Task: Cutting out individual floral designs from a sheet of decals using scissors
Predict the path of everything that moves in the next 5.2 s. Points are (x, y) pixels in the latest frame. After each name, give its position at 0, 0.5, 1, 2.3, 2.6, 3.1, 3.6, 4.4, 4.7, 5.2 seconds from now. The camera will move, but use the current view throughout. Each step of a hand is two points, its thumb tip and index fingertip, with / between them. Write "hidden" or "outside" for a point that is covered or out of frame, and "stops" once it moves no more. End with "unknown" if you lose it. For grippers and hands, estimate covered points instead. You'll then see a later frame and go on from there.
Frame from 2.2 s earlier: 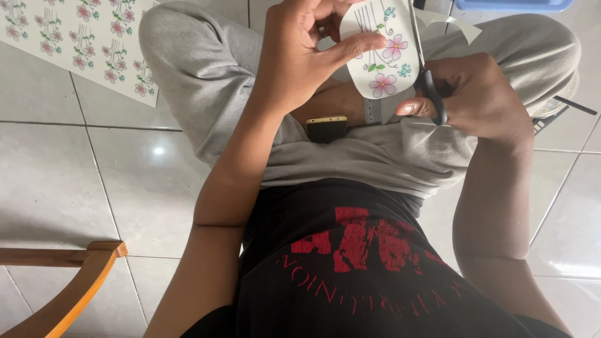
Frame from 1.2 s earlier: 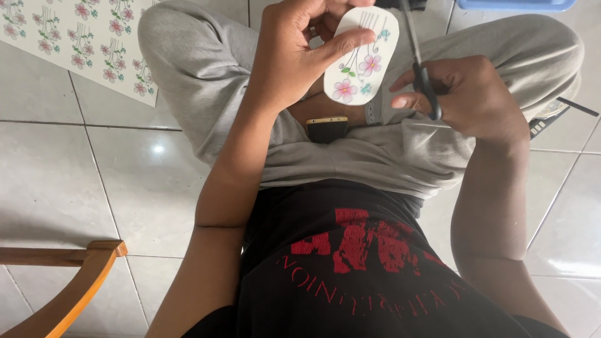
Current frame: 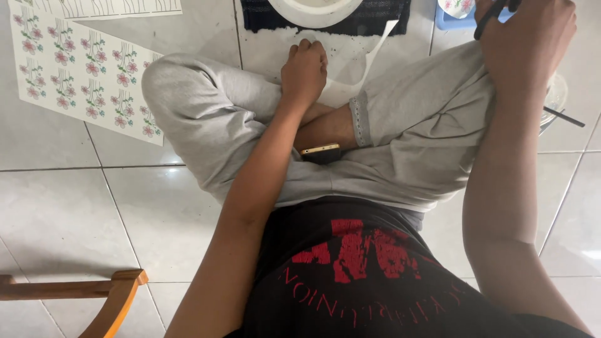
black-handled scissors: (490, 14) hidden hidden (478, 42) (388, 104) (382, 101) (395, 82) (401, 80) (406, 85) (416, 90)
floral decal with paper margin: (331, 86) (342, 79) (332, 43) (308, 25) (324, 37) (348, 47) (359, 56) (355, 59) (351, 67) (348, 77)
left hand: (319, 70)/(321, 58) (325, 86)/(315, 81) (302, 95)/(288, 102) (319, 54)/outside (335, 73)/(292, 2) (354, 83)/(313, 18) (372, 89)/(328, 30) (368, 99)/(330, 23) (360, 101)/(333, 28) (353, 108)/(335, 29)

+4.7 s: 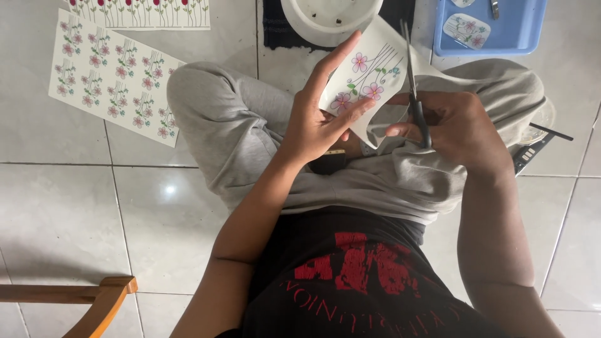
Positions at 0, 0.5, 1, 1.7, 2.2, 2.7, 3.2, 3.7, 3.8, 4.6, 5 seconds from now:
black-handled scissors: (414, 99) (423, 104) (425, 108) (424, 109) (427, 115) (426, 113) (427, 108) (419, 103) (420, 104) (418, 111) (415, 116)
floral decal with paper margin: (368, 77) (365, 85) (363, 89) (357, 87) (353, 93) (355, 93) (369, 90) (369, 87) (367, 89) (355, 99) (343, 110)
left hand: (374, 108)/(354, 42) (366, 115)/(357, 43) (359, 113)/(351, 56) (345, 96)/(336, 49) (347, 102)/(343, 44) (351, 103)/(354, 41) (354, 100)/(341, 39) (352, 84)/(348, 53) (352, 84)/(343, 46) (352, 80)/(338, 60) (351, 77)/(340, 49)
right hand: (391, 136)/(395, 106) (403, 138)/(405, 104) (407, 142)/(408, 110) (413, 147)/(411, 113) (421, 154)/(422, 121) (424, 150)/(419, 128) (421, 144)/(420, 126) (409, 142)/(415, 118) (411, 142)/(415, 120) (408, 149)/(410, 128) (407, 153)/(404, 129)

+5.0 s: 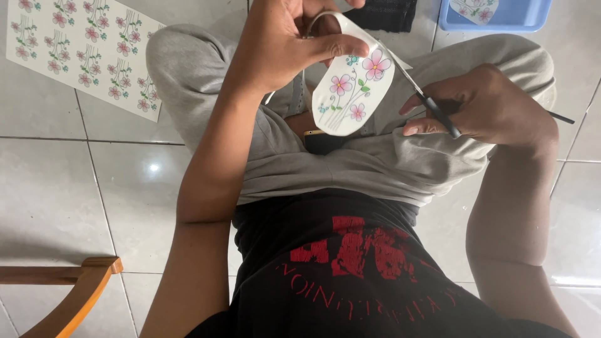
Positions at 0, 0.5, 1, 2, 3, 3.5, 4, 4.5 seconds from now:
black-handled scissors: (424, 98) (427, 72) (431, 71) (428, 78) (424, 80) (424, 82) (420, 87) (400, 90)
floral decal with paper margin: (352, 87) (369, 23) (378, 27) (368, 24) (370, 34) (373, 42) (375, 53) (356, 66)
left hand: (363, 50)/(352, 16) (373, 50)/outside (384, 58)/outside (354, 37)/outside (361, 32)/outside (367, 41)/outside (375, 57)/outside (360, 69)/(356, 10)
right hand: (414, 137)/(411, 112) (402, 112)/(402, 93) (404, 110)/(401, 86) (403, 119)/(407, 89) (398, 118)/(402, 87) (399, 121)/(402, 90) (397, 126)/(406, 103) (377, 123)/(392, 110)

